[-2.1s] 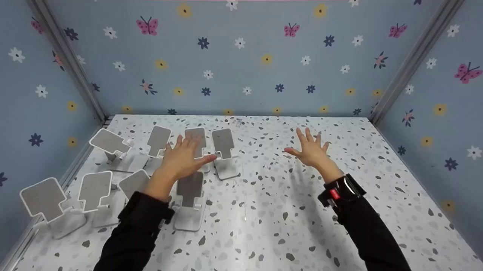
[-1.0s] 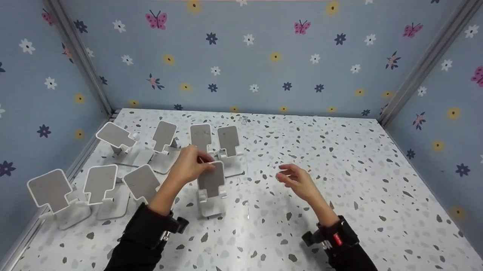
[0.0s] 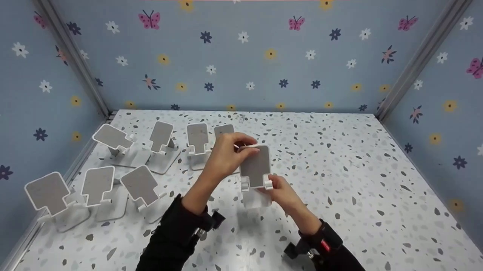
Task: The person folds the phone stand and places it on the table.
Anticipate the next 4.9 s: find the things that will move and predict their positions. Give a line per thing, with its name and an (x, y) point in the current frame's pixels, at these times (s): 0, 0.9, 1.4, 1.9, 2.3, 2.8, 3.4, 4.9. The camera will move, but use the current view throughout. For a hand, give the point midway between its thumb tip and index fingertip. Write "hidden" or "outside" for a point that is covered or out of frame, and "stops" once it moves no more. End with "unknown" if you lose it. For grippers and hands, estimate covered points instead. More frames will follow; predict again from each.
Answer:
white folding phone stand with grey pad: (256, 176) (263, 170) (262, 169) (259, 170) (261, 170) (261, 173) (270, 175) (271, 171)
left hand: (251, 143) (252, 160) (251, 157) (246, 152) (248, 147) (251, 145) (259, 161) (256, 164)
right hand: (251, 182) (255, 176) (254, 177) (251, 180) (252, 179) (253, 178) (258, 173) (264, 172)

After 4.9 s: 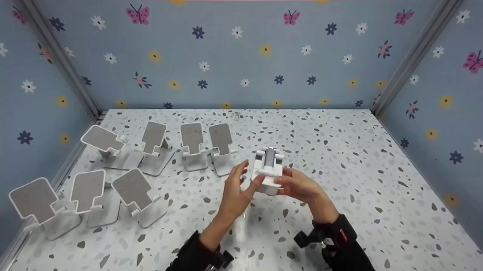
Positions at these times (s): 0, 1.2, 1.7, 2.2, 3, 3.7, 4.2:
white folding phone stand with grey pad: (268, 170) (261, 166) (258, 154) (253, 156) (253, 159) hidden hidden
white folding phone stand with grey pad: (222, 149) (222, 149) (222, 149) (223, 148) (227, 148) (241, 145) (244, 152)
left hand: (253, 164) (243, 165) (208, 141) (209, 136) (216, 138) (230, 133) (233, 142)
right hand: (261, 173) (263, 167) (259, 154) (254, 155) (256, 161) (253, 151) (245, 167)

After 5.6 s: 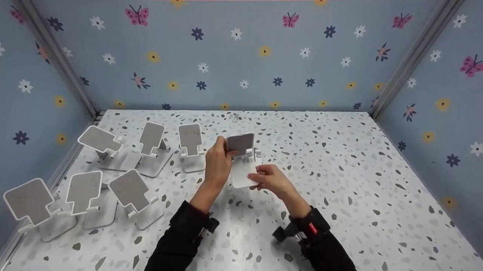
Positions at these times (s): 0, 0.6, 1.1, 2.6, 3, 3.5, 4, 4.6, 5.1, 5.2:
white folding phone stand with grey pad: (242, 160) (244, 158) (246, 159) (252, 161) (254, 161) (258, 155) (258, 154) (254, 157) (265, 155) (269, 153)
left hand: (228, 144) (233, 135) (231, 137) (240, 163) (245, 164) (241, 151) (242, 156) (238, 159) (206, 140) (197, 135)
right hand: (242, 173) (244, 171) (244, 170) (252, 160) (253, 160) (258, 156) (258, 155) (254, 159) (266, 157) (269, 155)

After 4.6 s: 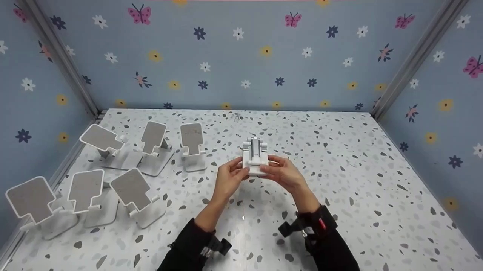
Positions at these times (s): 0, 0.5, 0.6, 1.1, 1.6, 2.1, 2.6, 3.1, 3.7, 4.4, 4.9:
white folding phone stand with grey pad: (255, 157) (267, 154) (271, 153) (278, 157) stops
white folding phone stand with grey pad: (193, 147) (193, 147) (193, 147) (193, 147) (193, 147) (195, 147) (212, 147) (232, 146) (250, 155) (250, 159) (248, 158)
left hand: (240, 159) (207, 139) (199, 135) (184, 133) (184, 139) (185, 139) (206, 137) (228, 136) (243, 145) (243, 152) (239, 150)
right hand: (255, 159) (268, 157) (270, 155) (278, 157) (279, 161) (282, 164) (283, 164) (261, 161) (248, 169) (248, 172) (247, 173)

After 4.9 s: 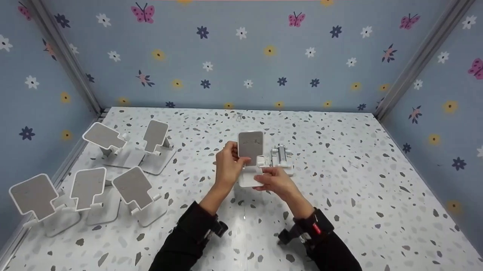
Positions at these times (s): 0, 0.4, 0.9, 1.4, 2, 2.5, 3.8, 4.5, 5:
left hand: (241, 150) (239, 147) (238, 144) (241, 136) (239, 143) (244, 154) (243, 164) (244, 152) (243, 158)
right hand: (249, 173) (246, 176) (246, 175) (247, 174) (250, 171) (252, 170) (256, 162) (262, 157) (258, 160)

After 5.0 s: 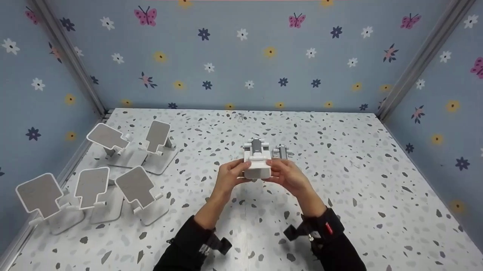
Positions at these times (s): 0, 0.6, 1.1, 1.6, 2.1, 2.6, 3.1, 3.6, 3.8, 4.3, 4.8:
white folding phone stand with grey pad: (257, 159) (255, 160) (267, 155) (298, 143) (311, 153) (310, 158) stops
white folding phone stand with grey pad: (140, 194) (140, 194) (140, 194) (140, 194) (141, 193) (142, 193) (157, 182) (195, 172) (212, 171) (242, 171) (250, 172)
left hand: (243, 157) (241, 164) (210, 164) (132, 171) (118, 182) (124, 186) (139, 174) (180, 162) (197, 161) (227, 160) (236, 162)
right hand: (259, 160) (258, 164) (271, 158) (300, 146) (314, 152) (314, 158) (316, 164) (315, 159) (300, 157) (256, 174) (248, 184)

